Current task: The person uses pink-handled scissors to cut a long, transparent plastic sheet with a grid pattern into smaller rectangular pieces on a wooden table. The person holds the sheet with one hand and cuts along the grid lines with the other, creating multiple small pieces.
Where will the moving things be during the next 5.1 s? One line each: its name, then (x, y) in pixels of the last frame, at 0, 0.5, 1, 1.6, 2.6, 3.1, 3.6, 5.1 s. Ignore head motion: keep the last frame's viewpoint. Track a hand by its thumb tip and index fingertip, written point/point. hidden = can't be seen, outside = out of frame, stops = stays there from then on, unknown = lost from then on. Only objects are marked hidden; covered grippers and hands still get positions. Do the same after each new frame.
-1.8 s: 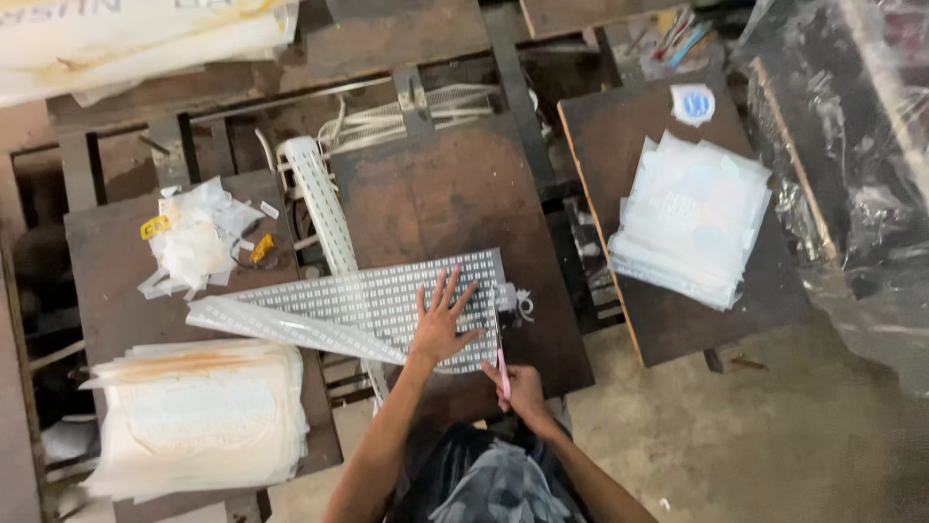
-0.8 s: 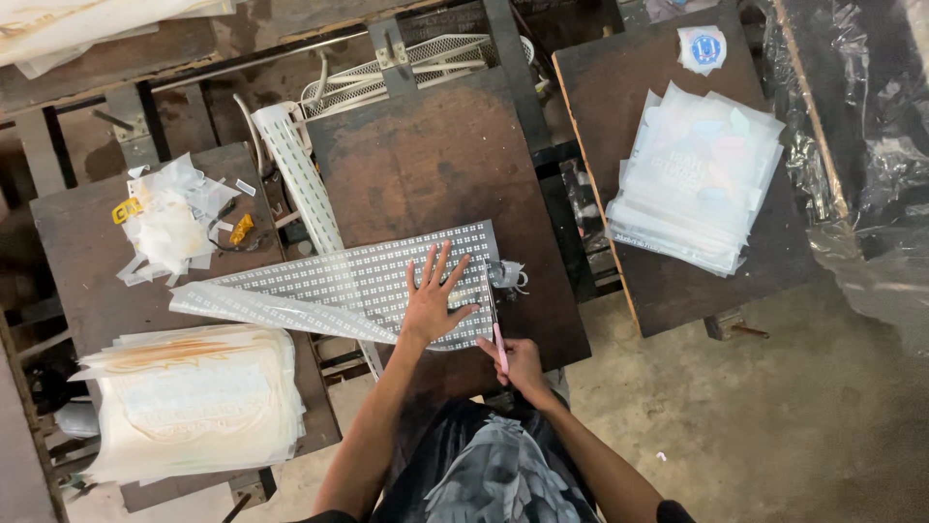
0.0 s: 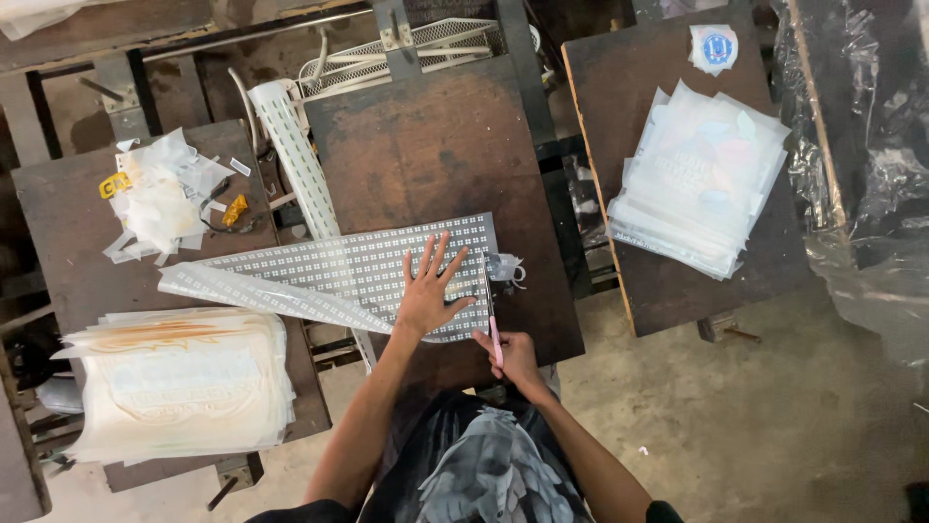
pink-handled scissors: (492, 323) (491, 314) (492, 312) (489, 310) (486, 302) (485, 300) (486, 296) (485, 284)
right hand: (471, 335)/(490, 358) (470, 329)/(490, 352) (472, 326)/(492, 350) (469, 323)/(488, 346) (467, 315)/(485, 341) (465, 311)/(482, 337) (465, 307)/(484, 335) (465, 295)/(485, 321)

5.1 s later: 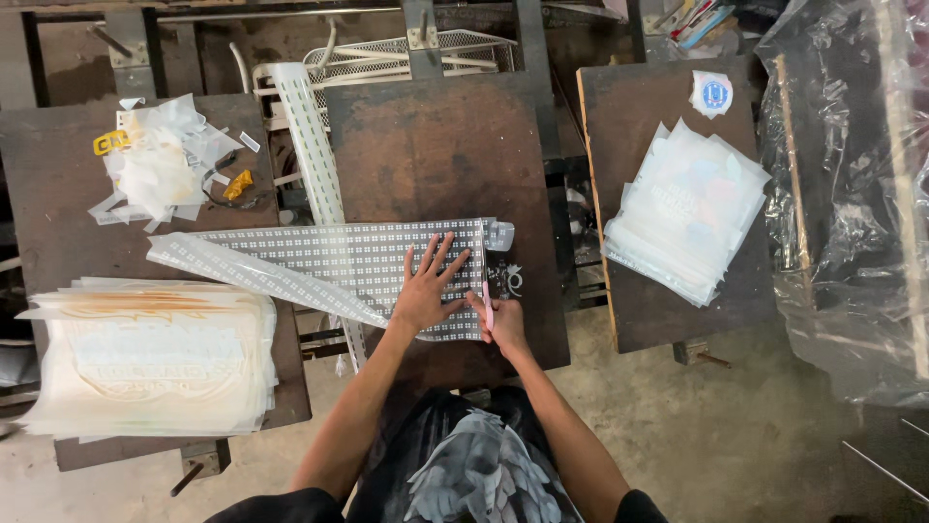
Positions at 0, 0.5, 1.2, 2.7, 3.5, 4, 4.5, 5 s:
pink-handled scissors: (485, 286) (484, 282) (491, 291) (488, 369) (490, 369) (486, 372) stops
right hand: (464, 295)/(481, 322) (463, 291)/(479, 316) (467, 305)/(488, 329) (469, 381)/(485, 410) (470, 380)/(486, 407) (466, 383)/(483, 411) stops

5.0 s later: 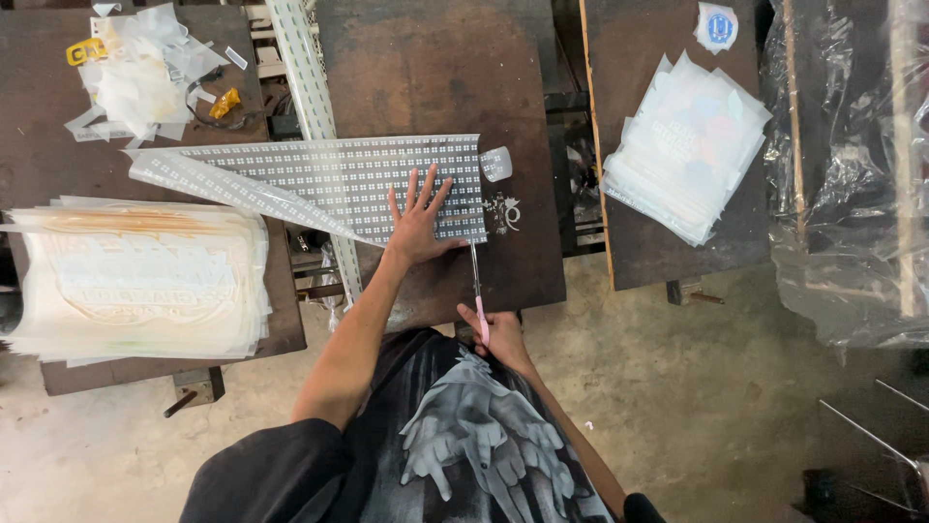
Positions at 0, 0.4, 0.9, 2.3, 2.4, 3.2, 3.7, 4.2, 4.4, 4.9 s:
left hand: (465, 244)/(454, 178) (463, 244)/(453, 178) (462, 243)/(454, 177) (466, 243)/(453, 177) (466, 243)/(453, 178) (462, 232)/(453, 178) stops

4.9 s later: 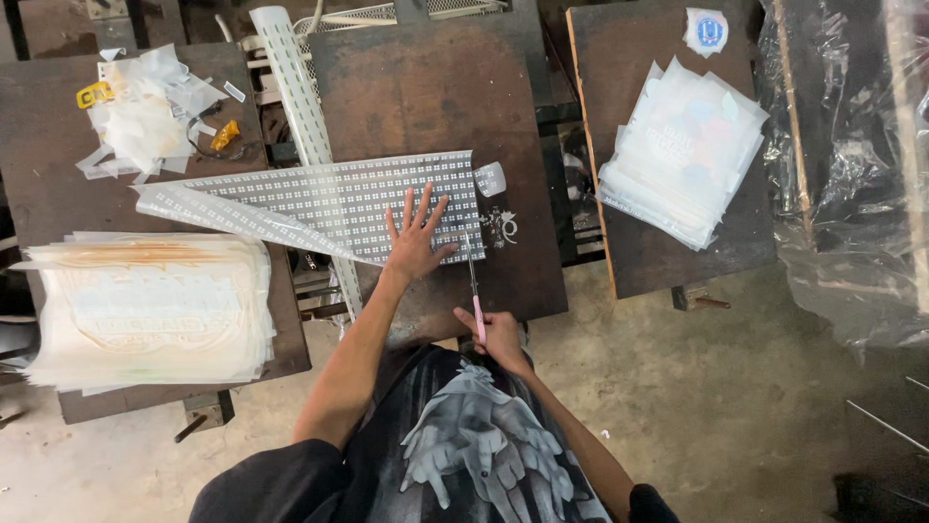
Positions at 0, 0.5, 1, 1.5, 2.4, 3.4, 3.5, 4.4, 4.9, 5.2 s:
pink-handled scissors: (476, 298) (477, 298) (475, 294) (473, 294) (472, 287) (473, 280) (472, 279) (472, 273) stops
right hand: (454, 314)/(474, 337) (455, 316)/(474, 338) (454, 309)/(475, 334) (453, 308)/(471, 332) (452, 298)/(469, 323) (452, 292)/(469, 315) (451, 292)/(469, 315) (451, 286)/(469, 309) stops

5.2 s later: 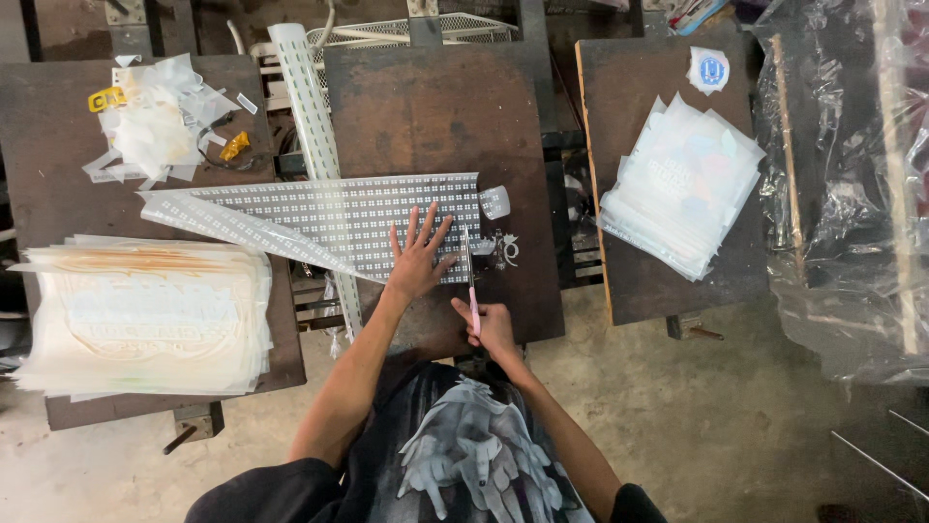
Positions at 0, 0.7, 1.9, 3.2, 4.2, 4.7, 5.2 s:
pink-handled scissors: (472, 289) (471, 283) (469, 276) (470, 269) (468, 263) stops
left hand: (456, 259)/(454, 217) (454, 260)/(454, 216) (456, 259)/(454, 214) (456, 256)/(454, 211) (452, 263)/(453, 193) stops
right hand: (451, 301)/(468, 325) (450, 295)/(468, 320) (444, 284)/(461, 309) (449, 280)/(466, 305) (447, 277)/(464, 299) stops

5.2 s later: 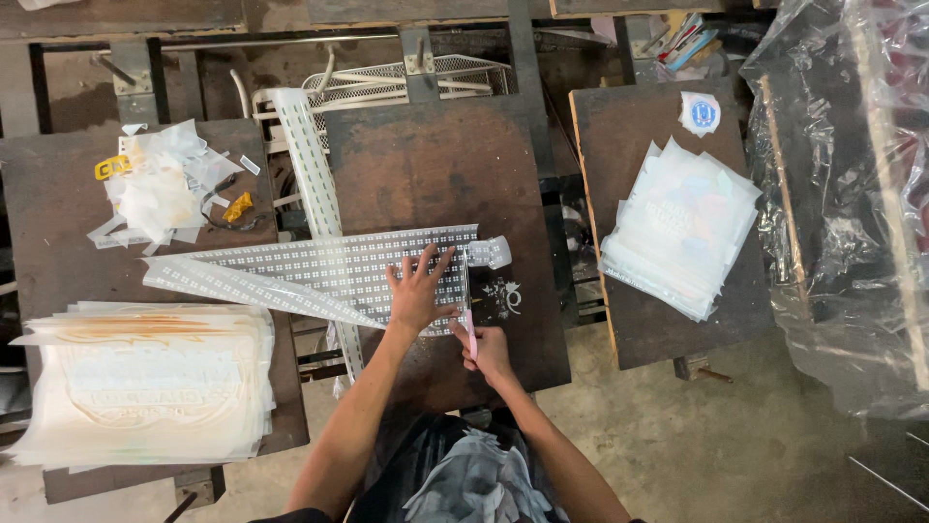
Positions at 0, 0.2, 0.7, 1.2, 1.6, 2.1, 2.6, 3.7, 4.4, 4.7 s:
pink-handled scissors: (469, 312) (470, 310) (470, 307) (469, 305) (469, 302) (468, 300) (469, 295) (469, 285) (468, 277) (469, 276)
right hand: (448, 324)/(463, 348) (448, 325)/(464, 346) (450, 319)/(466, 341) (448, 317)/(465, 341) (447, 316)/(463, 338) (444, 311)/(461, 333) (446, 305)/(461, 328) (449, 299)/(461, 316) (448, 288)/(462, 309) (448, 289)/(466, 310)

